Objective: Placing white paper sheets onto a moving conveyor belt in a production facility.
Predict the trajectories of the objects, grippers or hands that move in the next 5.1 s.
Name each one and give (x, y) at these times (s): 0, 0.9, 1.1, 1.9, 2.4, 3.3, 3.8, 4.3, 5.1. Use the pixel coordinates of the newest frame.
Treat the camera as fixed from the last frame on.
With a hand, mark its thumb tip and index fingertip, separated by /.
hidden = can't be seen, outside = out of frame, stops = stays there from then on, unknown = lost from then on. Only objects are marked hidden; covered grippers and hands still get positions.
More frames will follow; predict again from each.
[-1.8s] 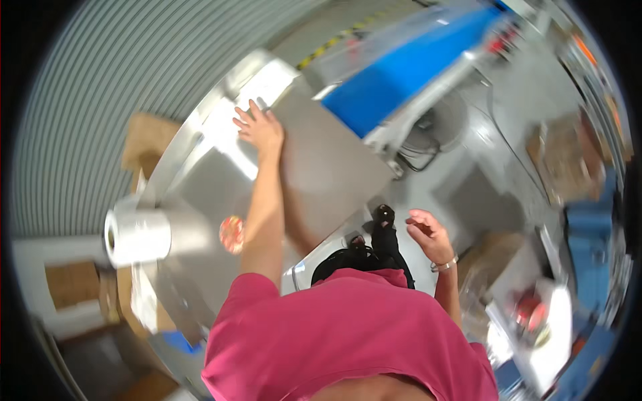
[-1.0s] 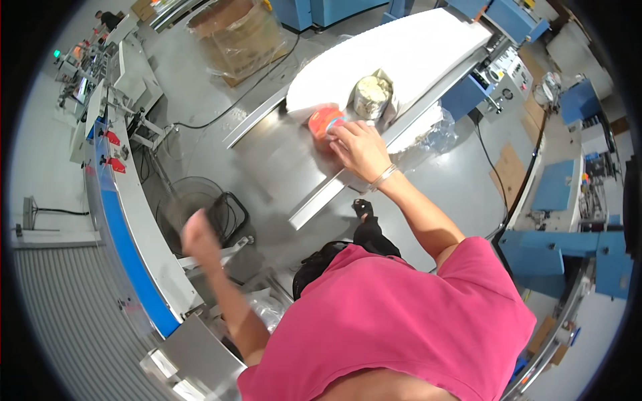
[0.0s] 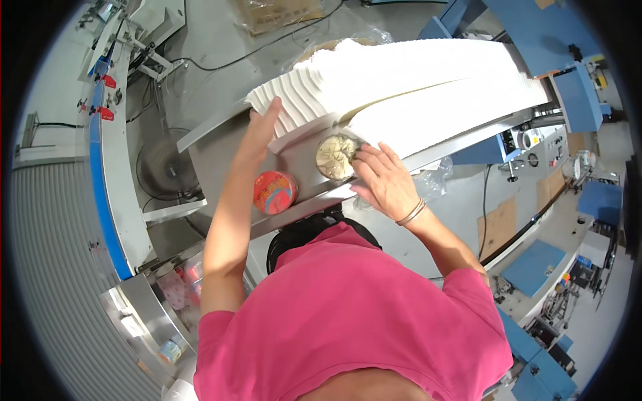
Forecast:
red round tin: (275, 191) (275, 191) (275, 191) (275, 191) (275, 191) (272, 189) (405, 61) (409, 67) (409, 67)
long stack of white paper sheets: (346, 80) (351, 84) (347, 85) (328, 84) (252, 126) (263, 123) (263, 123) (257, 126) (242, 134)
right hand: (357, 187)/(357, 164) (435, 53)/(437, 54) (438, 52)/(439, 53) (397, 58)/(411, 62) (321, 81)/(346, 86) (271, 207)/(277, 165) (395, 60)/(424, 38) (341, 60)/(364, 84) (309, 100)/(323, 103)

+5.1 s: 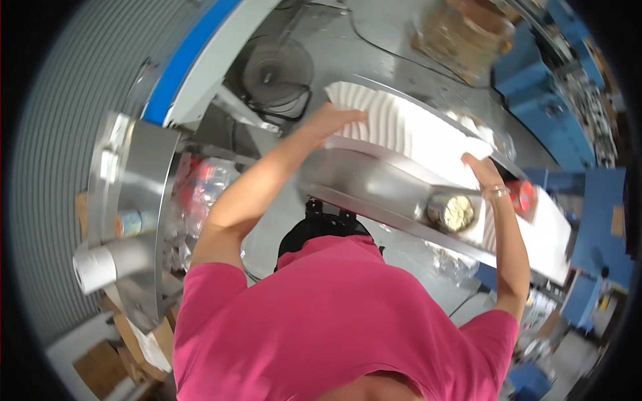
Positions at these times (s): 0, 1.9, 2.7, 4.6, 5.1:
long stack of white paper sheets: (411, 130) (132, 211) (124, 195) (114, 202) (114, 206)
small bundle of white sheets: hidden hidden hidden (86, 128) (85, 72)
left hand: (366, 114)/(366, 113) (143, 206)/(145, 204) (146, 151)/(133, 151) (138, 168)/(129, 166) (140, 168)/(133, 164)
right hand: (463, 157)/(464, 166) (133, 150)/(153, 141) (151, 139)/(150, 134) (153, 129)/(156, 126) (150, 146)/(137, 145)

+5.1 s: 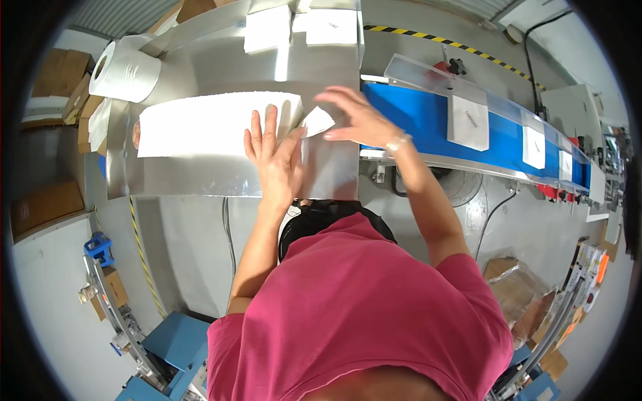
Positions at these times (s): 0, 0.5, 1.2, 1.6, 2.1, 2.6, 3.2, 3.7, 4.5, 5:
long stack of white paper sheets: (218, 123) (213, 126) (209, 125) (206, 125) (207, 125) (200, 127) (198, 123) (198, 126) (193, 126) (184, 125)
small bundle of white sheets: (317, 121) (419, 119) (505, 139) (505, 139) (505, 139) (505, 139) (505, 139) hidden hidden hidden
small bundle of white sheets: hidden hidden (394, 115) (552, 159) (552, 159) (552, 159) (552, 159) (552, 159) hidden hidden
small bundle of white sheets: hidden hidden hidden (215, 125) (412, 114) (492, 131) stops
small bundle of white sheets: hidden hidden hidden hidden hidden (292, 120) (541, 149) stops
small bundle of white sheets: hidden hidden hidden hidden hidden hidden (193, 123) (394, 110) (475, 122) (475, 122)
small bundle of white sheets: hidden hidden hidden hidden hidden hidden hidden hidden (392, 109) (419, 110)
left hand: (295, 142)/(296, 126) (283, 137)/(284, 121) (273, 135)/(267, 117) (276, 139)/(278, 125) (262, 136)/(258, 117) (257, 134)/(242, 115) (261, 139)/(259, 121) (246, 138)/(241, 121) (239, 133)/(233, 119) (237, 134)/(221, 114)
right hand: (332, 133)/(326, 99) (417, 104)/(437, 94) (414, 101)/(423, 104) (310, 128)/(307, 97) (423, 101)/(441, 99) (328, 104)/(334, 99) (289, 128)/(284, 99) (419, 100)/(438, 99) (413, 100)/(433, 96) (294, 109)/(298, 96)

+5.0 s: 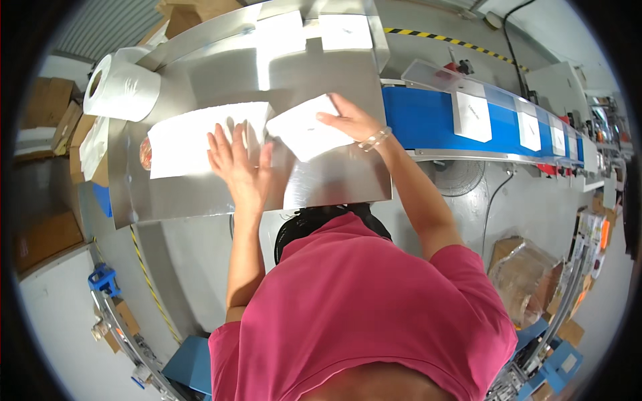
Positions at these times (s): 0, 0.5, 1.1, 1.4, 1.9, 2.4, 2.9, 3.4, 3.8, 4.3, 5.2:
can with red patterned top: (145, 153) (145, 153) (145, 153) (145, 153) (145, 153) (145, 153) (145, 153) (145, 153) (145, 153) (145, 153) (239, 157)
long stack of white paper sheets: (208, 138) (204, 143) (207, 140) (199, 142) (199, 144) (195, 142) (197, 144) (192, 143) (194, 142) (195, 141) (305, 156)
small bundle of white sheets: (309, 127) (493, 122) (493, 122) (493, 122) (493, 122) (493, 122) (493, 122) hidden hidden hidden hidden
small bundle of white sheets: hidden (226, 143) (400, 106) (536, 134) (536, 134) (536, 134) (536, 134) (536, 134) (536, 134) hidden hidden
small bundle of white sheets: hidden hidden hidden (231, 135) (356, 115) (542, 140) (542, 140) (542, 140) (542, 140) (542, 140) hidden
small bundle of white sheets: hidden hidden hidden hidden hidden (190, 135) (332, 122) (491, 126) stops
small bundle of white sheets: hidden hidden hidden hidden hidden hidden hidden (240, 130) (322, 120) (461, 117) (461, 117)
left hand: (268, 145)/(248, 125) (258, 149)/(254, 136) (248, 147)/(240, 131) (251, 150)/(251, 137) (236, 150)/(225, 133) (241, 152)/(242, 138) (227, 148)/(215, 131) (236, 151)/(236, 138) (229, 149)/(218, 138) (233, 151)/(220, 138) (243, 143)/(229, 134)
right hand: (320, 116)/(320, 102) (368, 107)/(377, 82) (413, 98)/(421, 100) (323, 121)/(323, 90) (384, 102)/(388, 98) (274, 132)/(266, 103) (353, 105)/(356, 97) (298, 126)/(293, 98) (337, 103)/(343, 92) (350, 99)/(356, 82) (350, 152)/(346, 126)

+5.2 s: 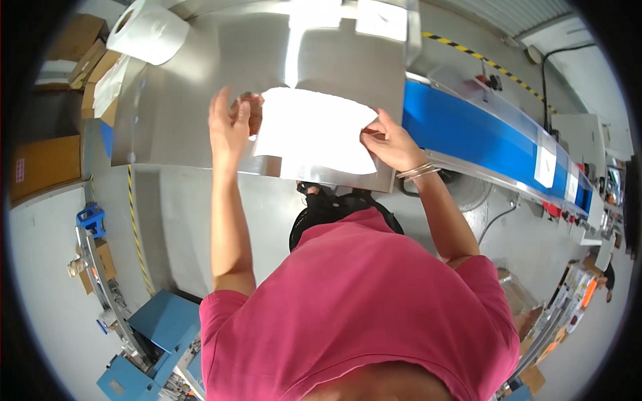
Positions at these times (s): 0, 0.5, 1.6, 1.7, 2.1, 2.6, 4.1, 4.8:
long stack of white paper sheets: (314, 128) (318, 129) (310, 122) (313, 122) (312, 122) (304, 121) (299, 113) (288, 115)
small bundle of white sheets: hidden hidden (396, 134) (397, 137) (477, 132) (533, 162) (533, 162) hidden
small bundle of white sheets: hidden hidden hidden hidden hidden (463, 153) (580, 192) (580, 192)
small bundle of white sheets: hidden hidden hidden hidden hidden hidden (352, 125) (491, 135)
left hand: (254, 101)/(244, 90) (359, 154)/(361, 134) (351, 147)/(352, 135) (357, 148)/(351, 131) (335, 143)/(336, 128) (341, 142)/(333, 120) (319, 141)/(320, 126) (303, 136)/(306, 124)
right hand: (359, 135)/(363, 109) (381, 135)/(379, 109) (380, 139)/(378, 113) (374, 139)/(369, 116) (483, 124)/(495, 122) (372, 130)/(370, 108) (347, 133)/(342, 104) (390, 120)/(397, 96)

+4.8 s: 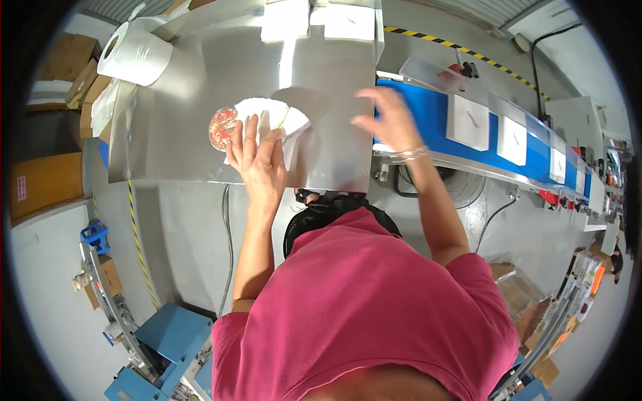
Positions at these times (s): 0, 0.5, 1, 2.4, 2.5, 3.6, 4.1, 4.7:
small bundle of white sheets: (295, 122) (398, 113) (566, 170) (566, 170) (566, 170) hidden hidden hidden
small bundle of white sheets: hidden hidden (292, 122) (519, 146) (519, 146) (519, 146) (519, 146) hidden
small bundle of white sheets: hidden hidden hidden (431, 115) (441, 116) (549, 163) stops
small bundle of white sheets: hidden hidden hidden (285, 114) (297, 113) (449, 147) (529, 164) (515, 140)
left hand: (276, 143)/(277, 132) (265, 141)/(260, 123) (274, 143)/(269, 127) (264, 135)/(262, 124) (271, 135)/(269, 123) (410, 115)/(413, 108) (476, 140)/(483, 131) (428, 128)/(433, 112)
right hand: (362, 120)/(366, 95) (412, 103)/(419, 108) (301, 131)/(293, 103) (440, 104)/(449, 107) (450, 106)/(460, 107) (432, 131)/(419, 117) (474, 157)/(485, 123) (517, 134)/(518, 137)

